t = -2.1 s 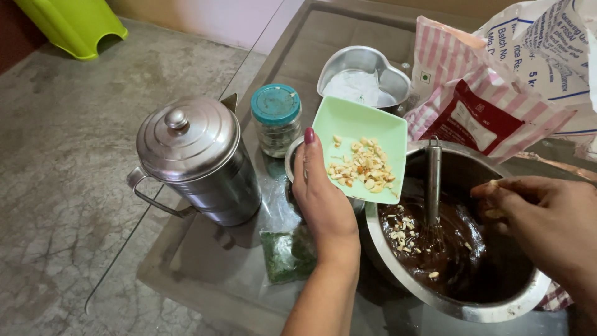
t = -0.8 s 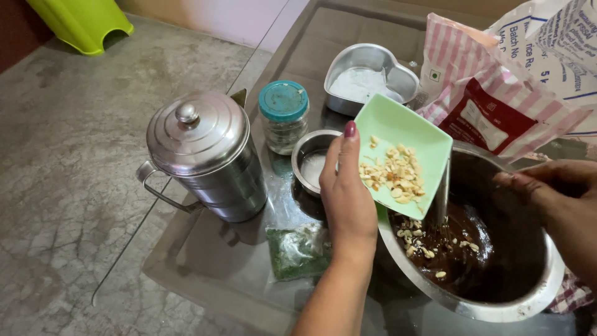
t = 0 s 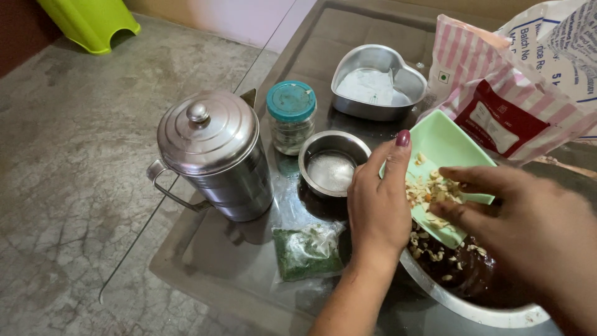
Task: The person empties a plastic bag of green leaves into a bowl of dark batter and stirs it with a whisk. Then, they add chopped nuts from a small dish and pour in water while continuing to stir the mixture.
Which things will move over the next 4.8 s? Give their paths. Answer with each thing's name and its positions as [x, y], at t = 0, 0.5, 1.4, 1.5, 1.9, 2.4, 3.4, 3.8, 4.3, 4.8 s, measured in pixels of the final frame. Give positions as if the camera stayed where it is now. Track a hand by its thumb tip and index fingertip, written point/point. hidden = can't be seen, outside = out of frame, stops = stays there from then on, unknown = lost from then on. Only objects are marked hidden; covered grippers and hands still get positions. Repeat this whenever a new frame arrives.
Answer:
light green square dish: [438, 173] [435, 165] [429, 167] [419, 159] [409, 158] [409, 159] [385, 151] [385, 112] [365, 85] [374, 117]
left hand: [401, 139]/[410, 144] [401, 140]/[402, 144] [384, 136]/[386, 139] [371, 132]/[378, 133] [360, 129]/[370, 129] [361, 130]/[372, 130] [326, 135]/[354, 134] [320, 113]/[315, 116] [352, 128]/[314, 102] [355, 140]/[330, 108]
right hand: [444, 208]/[455, 183] [437, 207]/[447, 191] [506, 179]/[491, 174] [520, 189]/[501, 184] [534, 184]/[511, 178] [527, 198]/[508, 188] [420, 157]/[455, 115] [418, 128]/[432, 91] [388, 95]/[400, 59] [396, 112]/[395, 94]

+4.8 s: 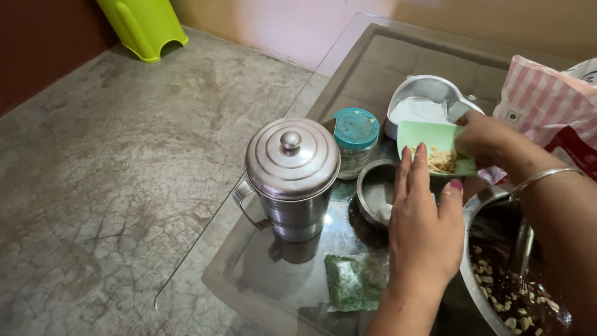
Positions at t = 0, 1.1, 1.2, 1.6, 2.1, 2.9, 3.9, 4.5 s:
light green square dish: [433, 148] [434, 161] [434, 161] [431, 158] [432, 165] stops
large steel bowl of dark batter: [536, 271] [536, 271] [536, 271] [536, 271] [536, 271] [540, 289] [552, 294] [550, 288]
steel whisk: [524, 243] [524, 243] [524, 243] [524, 243] [524, 243] [524, 243] outside outside
left hand: [454, 185]/[419, 145] [462, 194]/[437, 159] [460, 195]/[440, 162] [461, 196]/[442, 163] [461, 198]/[443, 164] [496, 221]/[478, 197] [508, 230]/[499, 220] [502, 226]/[494, 219]
right hand: [460, 147]/[457, 127] [466, 167]/[460, 151] [464, 162]/[457, 149] [462, 150]/[473, 132] [464, 162]/[453, 160] [561, 255]/[557, 247] outside outside

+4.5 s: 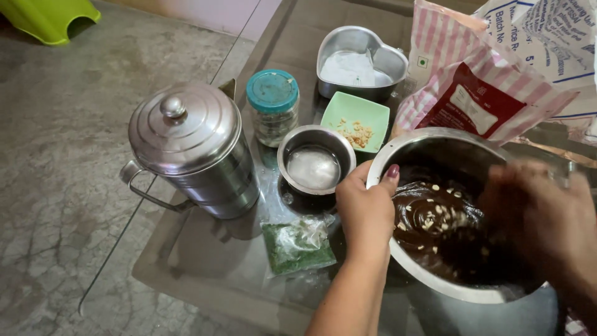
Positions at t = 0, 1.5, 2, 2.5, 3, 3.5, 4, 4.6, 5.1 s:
large steel bowl of dark batter: [463, 216] [458, 219] [459, 219] [455, 219] [449, 214] [453, 221] [446, 220] [441, 219] [448, 217]
steel whisk: [508, 211] [499, 192] [501, 196] [494, 199] [488, 201] [491, 185] [471, 177] [445, 165] [495, 160]
left hand: [396, 166]/[392, 161] [404, 174]/[391, 167] [378, 193]/[385, 163] [372, 189]/[381, 162] [373, 184]/[375, 162] [378, 188]/[378, 168] [370, 189]/[374, 166] [366, 187]/[371, 164] [382, 178]/[372, 163]
right hand: [504, 188]/[493, 186] [475, 198]/[472, 191] [469, 197]/[465, 192] [467, 209]/[464, 199] [465, 215]/[459, 196] [462, 188]/[456, 184] [449, 182]/[456, 176] [417, 172]/[415, 161] [468, 147]/[462, 162]

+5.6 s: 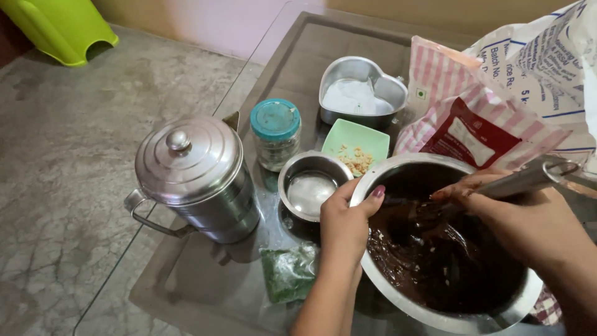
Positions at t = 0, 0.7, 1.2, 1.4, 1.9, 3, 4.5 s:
large steel bowl of dark batter: [446, 243] [441, 249] [438, 250] [442, 249] [441, 251] [450, 255] [449, 240]
steel whisk: [490, 189] [465, 265] [445, 260] [447, 245] [482, 280] [483, 264] [459, 237]
left hand: [381, 193]/[379, 179] [379, 191]/[378, 187] [383, 194]/[378, 187] [385, 194]/[383, 190] [385, 198]/[380, 187] [400, 209]/[392, 192] [382, 214]/[387, 179]
right hand: [464, 192]/[450, 194] [442, 250]/[423, 254] [472, 216]/[465, 236] [449, 199]/[464, 239] [486, 271]/[489, 249] [493, 282]/[458, 250] [472, 258]/[452, 214]

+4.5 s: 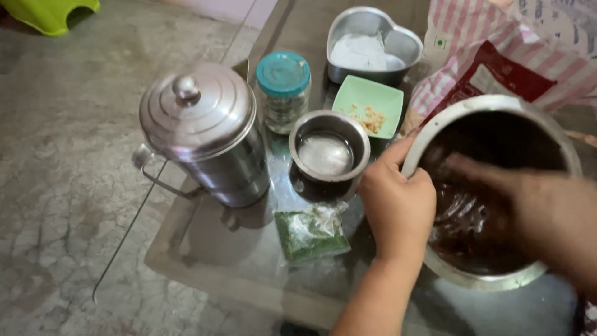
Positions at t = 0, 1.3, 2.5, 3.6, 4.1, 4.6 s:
large steel bowl of dark batter: [492, 191] [496, 202] [506, 200] [504, 193] [503, 194] [500, 197]
steel whisk: [485, 194] [495, 194] [514, 233] [525, 179] [514, 171] [489, 177]
left hand: [413, 169]/[419, 131] [428, 181]/[435, 133] [422, 183]/[430, 147] [415, 177]/[421, 141] [436, 159]/[424, 145] [435, 157]/[426, 143]
right hand: [500, 215]/[478, 172] [506, 199]/[472, 167] [489, 261]/[470, 224] [491, 209]/[471, 178] [492, 195]/[462, 154] [482, 218]/[452, 178]

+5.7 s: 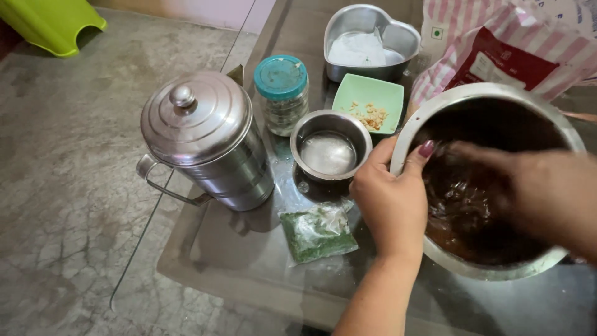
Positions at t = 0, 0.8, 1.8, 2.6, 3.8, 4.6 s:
large steel bowl of dark batter: [488, 181] [496, 183] [501, 184] [505, 181] [483, 179] [479, 179]
steel whisk: [476, 175] [509, 197] [484, 185] [519, 160] [506, 158] [488, 168]
left hand: [430, 143]/[412, 136] [441, 144]/[423, 130] [441, 144]/[423, 139] [450, 144]/[432, 132] [397, 131]/[393, 149] [390, 136]/[383, 143]
right hand: [492, 195]/[467, 155] [502, 249]/[473, 206] [495, 206]/[463, 174] [539, 183]/[509, 144] [526, 169]/[512, 152] [514, 160]/[506, 154]

